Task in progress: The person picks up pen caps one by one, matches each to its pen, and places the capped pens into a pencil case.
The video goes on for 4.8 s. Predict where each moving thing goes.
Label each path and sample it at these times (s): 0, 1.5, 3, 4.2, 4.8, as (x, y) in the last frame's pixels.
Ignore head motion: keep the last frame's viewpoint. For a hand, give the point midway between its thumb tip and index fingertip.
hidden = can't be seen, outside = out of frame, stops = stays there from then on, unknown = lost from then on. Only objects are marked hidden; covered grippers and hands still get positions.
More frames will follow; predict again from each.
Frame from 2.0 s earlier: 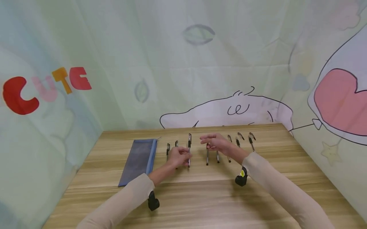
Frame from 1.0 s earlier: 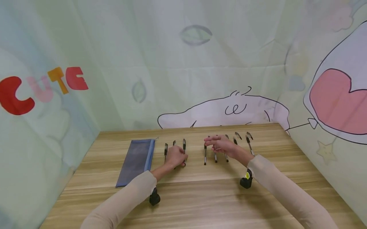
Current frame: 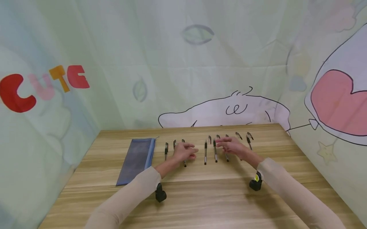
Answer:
black gel pen: (205, 153) (201, 151) (195, 156) (198, 156) (199, 157)
pen cap with black clip: (210, 139) (210, 139) (210, 139) (205, 134) (204, 134)
left hand: (189, 148) (196, 151) (189, 155) (193, 157) (194, 157)
right hand: (210, 142) (214, 144) (205, 135) (198, 133) (197, 132)

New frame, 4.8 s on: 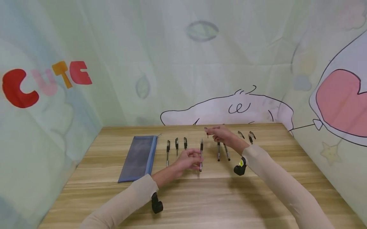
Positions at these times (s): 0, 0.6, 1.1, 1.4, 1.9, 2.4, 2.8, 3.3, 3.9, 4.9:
black gel pen: (201, 155) (205, 154) (204, 153) (205, 153) (208, 153) (206, 152) (204, 151) (199, 149) (199, 150) (197, 149)
pen cap with black clip: (206, 132) (207, 134) (204, 136) (204, 137) (204, 137) (201, 137) (201, 136) (196, 135) (195, 138) (195, 140)
right hand: (199, 131) (200, 132) (197, 135) (196, 135) (195, 136) (193, 136) (194, 135) (202, 137) (207, 139) (214, 142)

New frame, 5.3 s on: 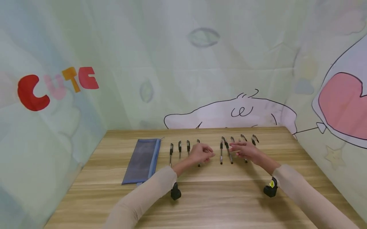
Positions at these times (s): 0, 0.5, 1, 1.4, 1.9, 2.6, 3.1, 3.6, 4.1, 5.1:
black gel pen: (221, 152) (221, 152) (221, 151) (218, 152) (209, 150) (198, 152) (198, 153) (198, 153) (199, 153) (205, 158)
pen cap with black clip: (224, 139) (224, 139) (224, 139) (224, 139) (224, 139) (224, 139) (224, 139) (224, 139) (220, 136) (210, 137)
left hand: (207, 154) (216, 153) (216, 154) (211, 153) (203, 154) (191, 154) (191, 156) (192, 157) (195, 157) (200, 160)
right hand: (223, 145) (226, 146) (225, 146) (226, 146) (225, 146) (223, 144) (219, 135) (217, 137) (214, 136) (203, 137)

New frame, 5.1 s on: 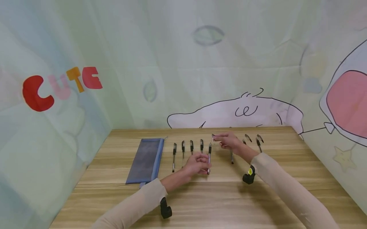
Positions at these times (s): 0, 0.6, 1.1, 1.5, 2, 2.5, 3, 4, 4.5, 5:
black gel pen: (209, 158) (212, 159) (214, 160) (214, 159) (215, 157) (218, 154) (217, 149) (213, 152) stops
left hand: (203, 160) (205, 161) (206, 161) (206, 160) (207, 159) (208, 159) (208, 153) (204, 153) (206, 152) (208, 154)
right hand: (207, 137) (204, 138) (207, 137) (206, 139) (204, 138) (204, 139) (206, 135) (217, 139) (223, 141) (222, 144)

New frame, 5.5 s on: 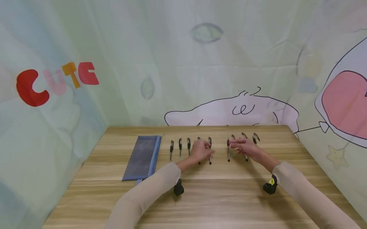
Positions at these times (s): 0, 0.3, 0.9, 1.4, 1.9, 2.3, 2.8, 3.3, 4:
black gel pen: (228, 150) (228, 150) (228, 150) (228, 149) (222, 146) (210, 147) (190, 150) (188, 149) (188, 148)
left hand: (206, 148) (213, 145) (219, 150) (220, 154) (217, 150) (204, 147) (185, 150) stops
right hand: (223, 143) (225, 144) (230, 144) (231, 145) (229, 144) (228, 142) (228, 137) (228, 134) (227, 132)

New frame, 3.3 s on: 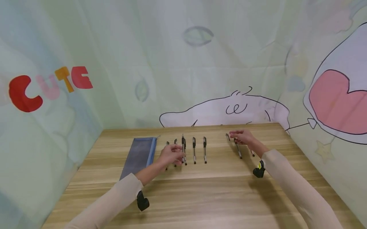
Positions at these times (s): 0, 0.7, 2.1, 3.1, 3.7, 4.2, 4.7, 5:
black gel pen: (183, 149) (184, 150) (197, 151) (200, 152) (196, 153) (198, 152) (202, 152) (205, 151)
pen cap with black clip: (228, 137) (228, 136) (209, 130) (202, 136) (200, 138) (201, 137) (204, 137) (206, 137)
left hand: (178, 151) (178, 152) (191, 153) (195, 154) (192, 154) (193, 155) (196, 154) (199, 153)
right hand: (223, 133) (221, 131) (202, 129) (195, 135) (192, 137) (193, 138) (199, 136) (206, 136)

